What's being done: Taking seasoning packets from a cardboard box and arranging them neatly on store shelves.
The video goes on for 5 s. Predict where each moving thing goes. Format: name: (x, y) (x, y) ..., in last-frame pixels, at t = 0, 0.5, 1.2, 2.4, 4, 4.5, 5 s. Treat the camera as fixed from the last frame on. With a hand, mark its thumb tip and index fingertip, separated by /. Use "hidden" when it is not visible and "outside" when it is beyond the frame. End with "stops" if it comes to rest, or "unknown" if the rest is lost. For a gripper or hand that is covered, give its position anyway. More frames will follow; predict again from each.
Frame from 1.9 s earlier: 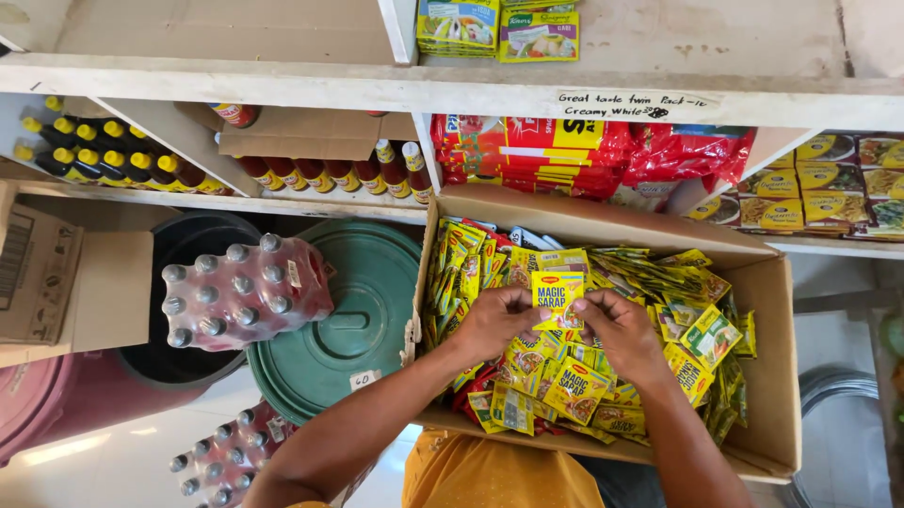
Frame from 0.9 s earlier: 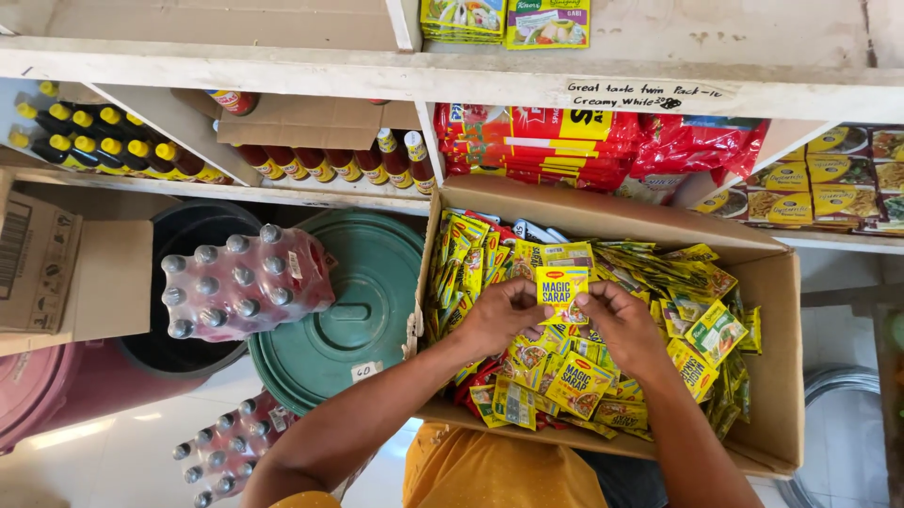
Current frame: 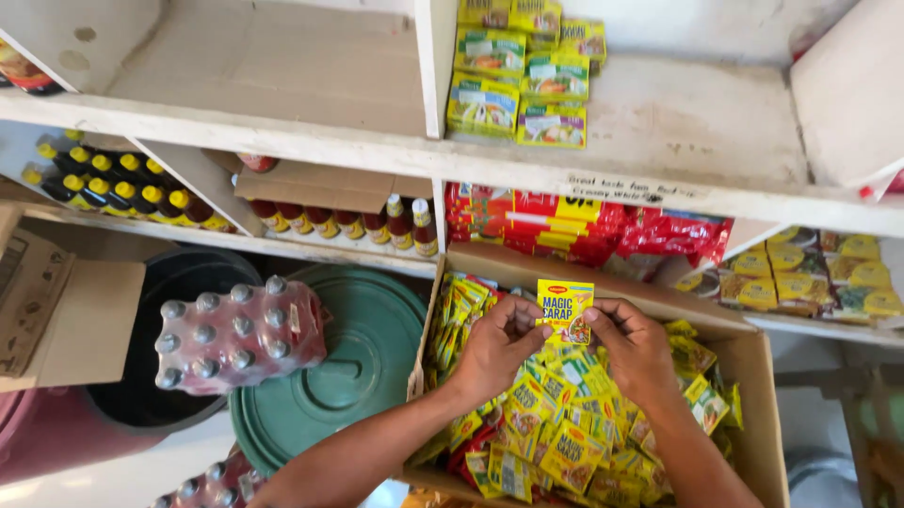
yellow Magic Sarap packet: (565, 310) (583, 161) (585, 39) (574, 48) hidden hidden hidden
open cardboard box of seasoning packets: (593, 395) (593, 395) hidden hidden (590, 387) (581, 378) (585, 389)
left hand: (548, 331)/(542, 321) (555, 189)/(551, 173) (558, 70)/(562, 54) (549, 48)/(550, 25) (428, 338)/(423, 320) (421, 340)/(419, 322) (422, 353)/(417, 333)
right hand: (591, 317)/(584, 310) (615, 159)/(609, 158) (612, 35)/(602, 42) (596, 45)/(594, 47) (851, 335)/(827, 323) unknown

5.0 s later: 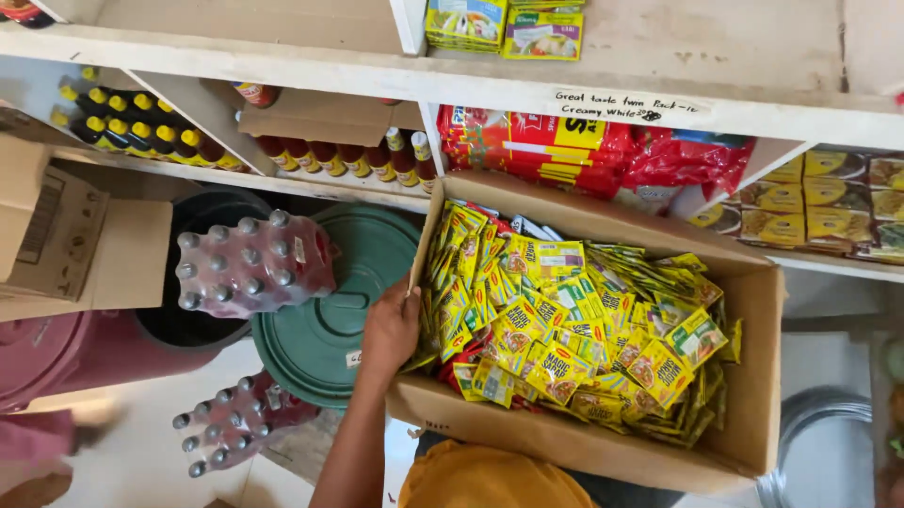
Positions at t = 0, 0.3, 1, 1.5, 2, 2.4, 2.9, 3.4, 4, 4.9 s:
yellow and purple Knorr packet: (558, 260) (558, 260) (557, 279) (576, 282) (575, 272) (570, 284) (575, 294) (561, 296) (560, 290) (538, 217)
left hand: (415, 289)/(412, 270) (462, 285)/(459, 259) (534, 283)/(543, 266) (512, 234)/(510, 233) (521, 245)/(510, 247) (554, 279)/(552, 273) (552, 283)/(554, 269) (570, 313)/(572, 300) (562, 305)/(563, 295) (496, 228)/(498, 214)

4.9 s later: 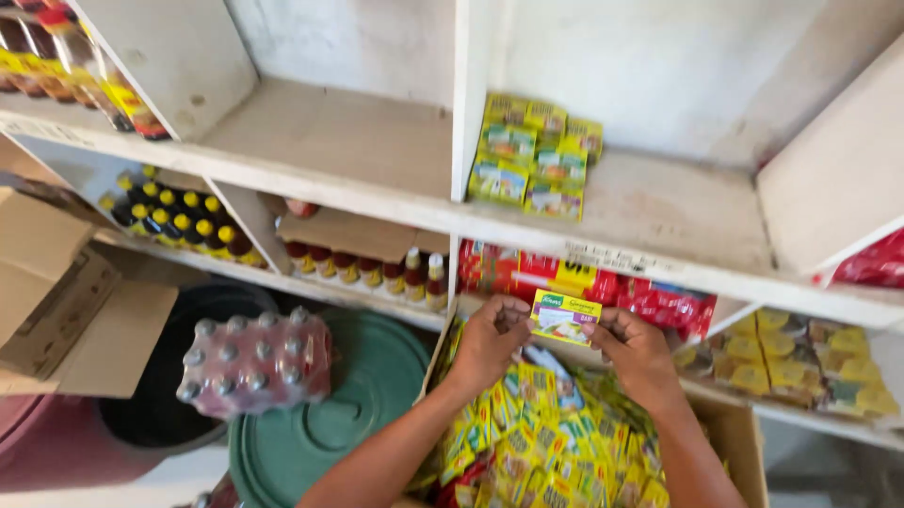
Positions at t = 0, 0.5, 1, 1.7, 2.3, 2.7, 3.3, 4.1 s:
yellow and purple Knorr packet: (565, 319) (563, 199) (557, 196) (553, 203) (551, 202) (551, 197) (551, 195) (563, 183)
left hand: (531, 324)/(532, 313) (525, 209)/(529, 199) (529, 208)/(524, 200) (527, 204)/(520, 195) (515, 200)/(518, 182) (518, 198)/(519, 180) (517, 198)/(516, 176) (551, 276)/(557, 263)
right hand: (589, 329)/(585, 323) (593, 205)/(593, 194) (580, 198)/(580, 192) (581, 202)/(583, 194) (561, 221)/(573, 197) (562, 218)/(574, 200) (560, 212)/(577, 203) (594, 276)/(591, 275)

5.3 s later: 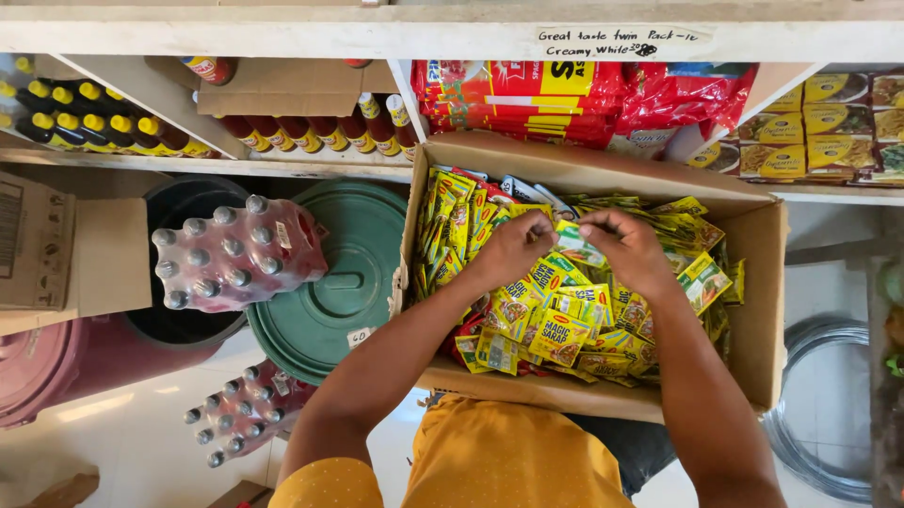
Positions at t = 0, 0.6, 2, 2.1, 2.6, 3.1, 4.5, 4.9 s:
yellow and green Knorr packet: (581, 243) (558, 225) (573, 249) (570, 250) (561, 248) (552, 230) outside outside
left hand: (557, 240)/(547, 238) (548, 216)/(553, 219) (525, 199)/(521, 204) (533, 201)/(532, 206) (562, 244)/(554, 242) (543, 230)/(537, 225) outside outside
right hand: (583, 234)/(581, 231) (577, 235)/(574, 245) (586, 261)/(583, 255) (587, 254)/(581, 248) (581, 241)/(576, 245) (583, 224)/(578, 231) outside outside

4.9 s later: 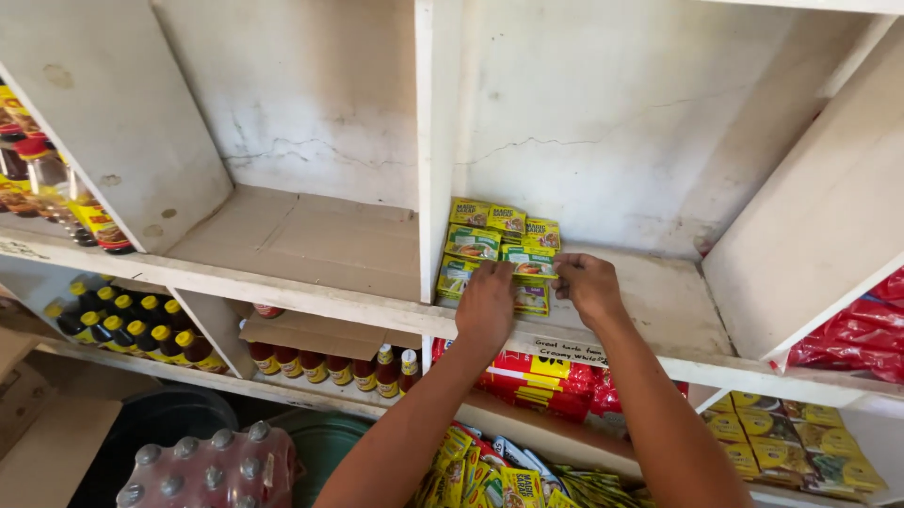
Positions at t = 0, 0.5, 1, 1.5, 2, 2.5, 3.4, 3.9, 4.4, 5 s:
yellow and green Knorr packet: hidden hidden hidden hidden hidden outside outside (578, 485) outside outside
left hand: (510, 289)/(507, 279) (509, 278)/(505, 268) (494, 265)/(490, 250) (494, 268)/(492, 253) (515, 378)/(518, 367) outside/(543, 502) (571, 503)/(554, 502) (563, 481)/(551, 486) outside outside
right hand: (558, 265)/(554, 261) (549, 265)/(549, 263) (539, 274)/(552, 258) (551, 265)/(564, 249) (584, 428)/(577, 418) outside (588, 504)/(588, 500) (591, 489)/(589, 495) (614, 470)/(602, 477) (588, 499)/(579, 492)

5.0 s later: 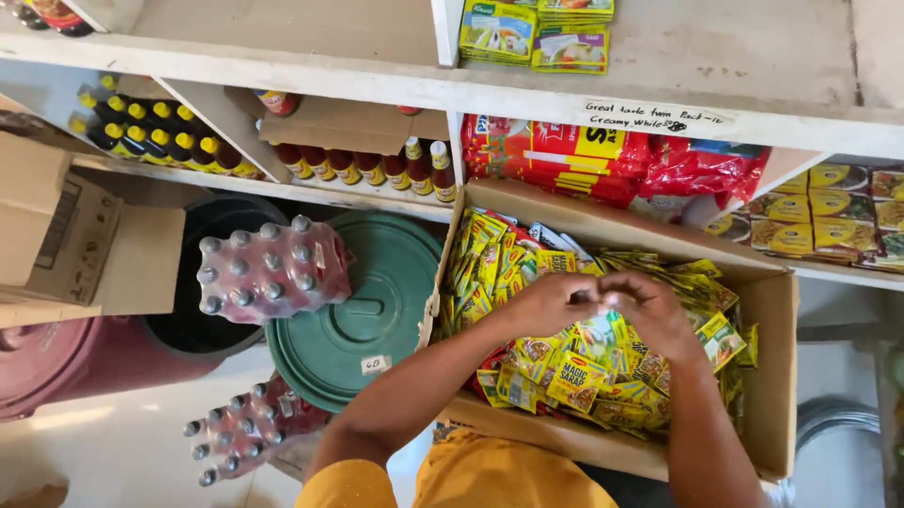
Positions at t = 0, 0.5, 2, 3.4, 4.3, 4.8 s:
yellow and green Knorr packet: (599, 330) (606, 360) (591, 273) outside stops
left hand: (599, 313)/(587, 305) (605, 333)/(601, 325) (564, 267)/(565, 275) (528, 32)/(533, 10) (533, 35)/(530, 27) (532, 29)/(529, 16)
right hand: (617, 290)/(609, 285) (655, 270)/(635, 274) (625, 279)/(619, 279) outside stops

